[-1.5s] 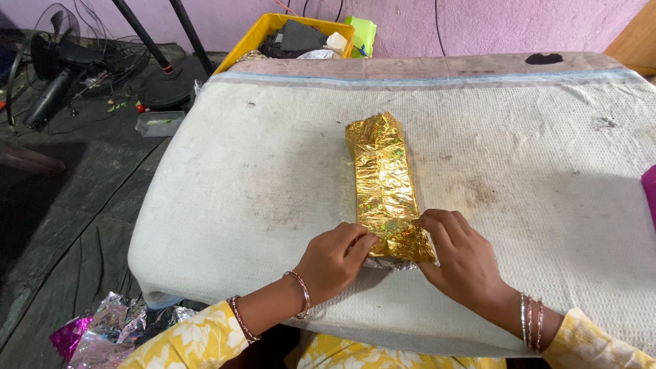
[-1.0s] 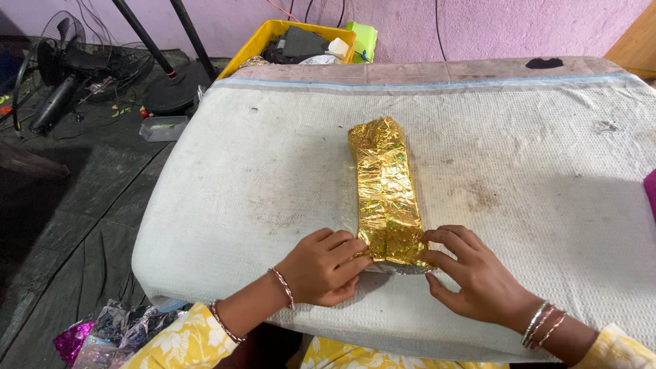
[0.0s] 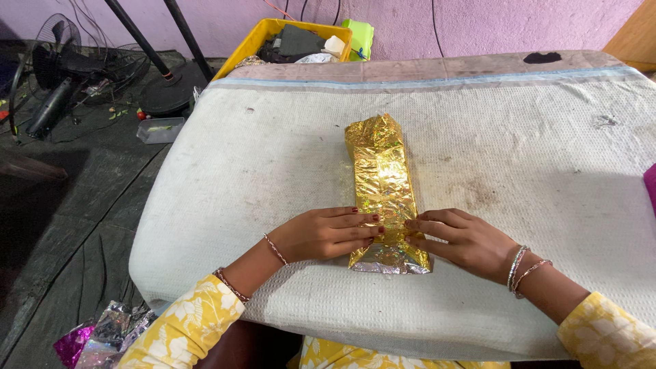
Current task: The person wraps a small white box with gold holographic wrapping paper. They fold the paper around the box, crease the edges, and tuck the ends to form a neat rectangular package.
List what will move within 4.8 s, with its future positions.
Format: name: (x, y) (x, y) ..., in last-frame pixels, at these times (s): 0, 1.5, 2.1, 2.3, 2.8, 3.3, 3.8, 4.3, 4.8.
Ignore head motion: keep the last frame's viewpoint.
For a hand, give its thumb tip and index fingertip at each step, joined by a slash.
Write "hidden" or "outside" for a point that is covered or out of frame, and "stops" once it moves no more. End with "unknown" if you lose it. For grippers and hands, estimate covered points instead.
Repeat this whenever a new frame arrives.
left hand: (358, 248)/(370, 240) (367, 246)/(373, 239) (372, 250)/(389, 246) (376, 255)/(381, 250) (375, 253)/(380, 247) (372, 253)/(369, 244) (370, 241)/(374, 234) (369, 240)/(374, 231) (374, 239)/(379, 225)
right hand: (436, 253)/(407, 238) (422, 260)/(403, 248) (420, 263)/(400, 252) (419, 263)/(397, 251) (402, 251)/(395, 225) (405, 251)/(398, 243) (401, 248)/(393, 236) (394, 273)/(394, 241) (390, 247)/(390, 234)

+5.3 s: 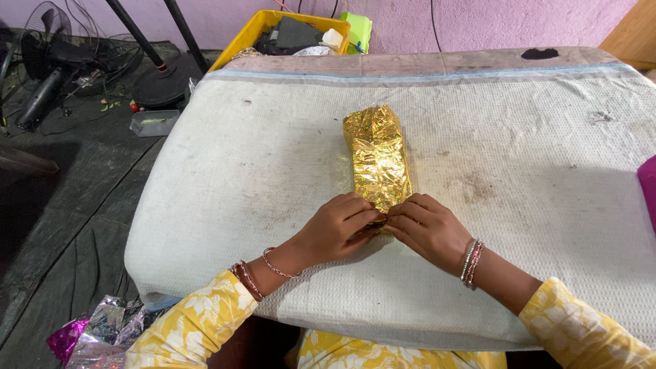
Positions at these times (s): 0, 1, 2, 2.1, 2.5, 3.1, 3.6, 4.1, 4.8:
box wrapped in gold holographic paper: (379, 171) (378, 171) (378, 172) (377, 170) (380, 173) (406, 173) (411, 172) (405, 160) (394, 176)
left hand: (375, 236)/(378, 218) (375, 234)/(380, 222) (374, 230)/(378, 222) (371, 229)/(373, 217) (342, 182)/(346, 179) (311, 163)/(321, 158) (301, 160)/(304, 153) (319, 171)/(317, 159) (382, 200)/(367, 142)
right hand: (393, 233)/(389, 221) (391, 230)/(392, 220) (389, 215)/(391, 198) (394, 203)/(395, 187) (420, 171)/(421, 158) (451, 196)/(425, 157) (446, 193)/(401, 135) (424, 186)/(398, 123) (435, 174)/(442, 138)

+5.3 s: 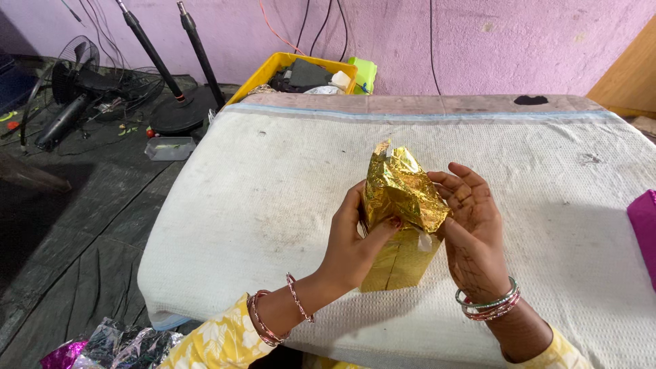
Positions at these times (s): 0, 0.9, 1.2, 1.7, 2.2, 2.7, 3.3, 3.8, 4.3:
box wrapped in gold holographic paper: (402, 220) (425, 217) (426, 224) (434, 239) (430, 239) (434, 245) (438, 245) (437, 241) (430, 243)
left hand: (394, 223)/(385, 182) (420, 279)/(387, 216) (391, 241)/(356, 184) (428, 184)/(416, 145) (455, 119)/(460, 104) (462, 225)/(466, 200) (401, 169)/(407, 165) (410, 260)/(397, 182) (403, 236)/(383, 181)
right hand: (439, 220)/(452, 164) (394, 299)/(450, 227) (428, 275)/(462, 216) (454, 291)/(474, 226) (451, 292)/(466, 227) (454, 295)/(466, 227) (453, 293)/(467, 225) (456, 265)/(479, 211) (463, 241)/(476, 200)

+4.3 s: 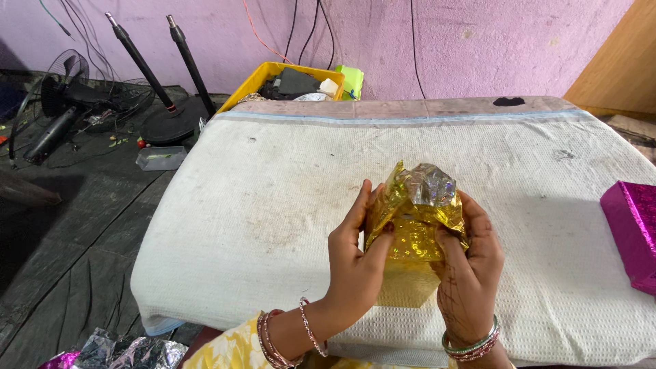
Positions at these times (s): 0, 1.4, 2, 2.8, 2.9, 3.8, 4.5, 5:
box wrapped in gold holographic paper: (413, 236) (419, 239) (408, 245) (404, 247) stops
left hand: (388, 230)/(367, 178) (404, 264)/(408, 235) (407, 268)/(403, 239) (414, 265)/(414, 232) (400, 257)/(407, 234) (382, 243)/(383, 196) (394, 244)/(386, 200) (384, 248)/(371, 197)
right hand: (443, 232)/(455, 194) (463, 222)/(472, 212) (440, 238)/(432, 229) (426, 225)/(426, 206) (422, 233)/(423, 219) (403, 272)/(409, 273) (410, 271)/(402, 270) (438, 273)/(456, 258)

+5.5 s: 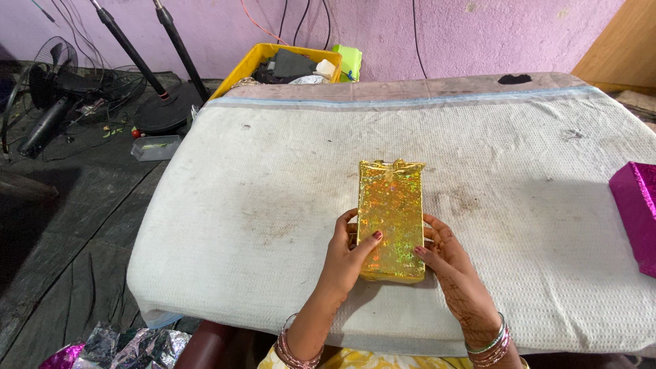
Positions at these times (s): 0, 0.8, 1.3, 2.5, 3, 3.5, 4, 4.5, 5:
box wrapped in gold holographic paper: (392, 220) (419, 235) (418, 240) (421, 245) (427, 246) (418, 235) (407, 222) (402, 229) (403, 230)
left hand: (376, 235)/(359, 213) (386, 263)/(372, 210) (382, 269)/(374, 212) (391, 277)/(383, 217) (396, 280)/(388, 220) (395, 269)/(382, 211) (386, 240)/(366, 203) (374, 225)/(377, 209) (368, 222)/(374, 208)
right hand: (418, 247)/(417, 215) (442, 265)/(474, 212) (440, 269)/(478, 226) (436, 310)/(443, 258) (450, 305)/(459, 242) (441, 289)/(452, 229) (408, 253)/(418, 215) (429, 231)/(426, 203) (432, 227)/(426, 202)

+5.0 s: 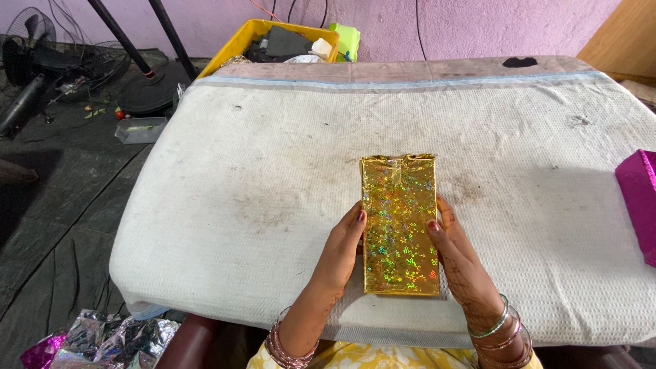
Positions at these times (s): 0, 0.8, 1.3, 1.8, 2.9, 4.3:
box wrapped in gold holographic paper: (400, 224) (400, 225) (400, 226) (396, 224) (362, 228) (395, 225)
left hand: (364, 216)/(370, 200) (396, 250)/(374, 201) (395, 247)/(372, 201) (372, 218)/(379, 205) (334, 226)/(347, 224) (385, 252)/(369, 211)
right hand: (432, 222)/(425, 195) (405, 252)/(422, 196) (409, 247)/(422, 197) (441, 221)/(425, 194) (457, 251)/(421, 218) (413, 251)/(426, 199)

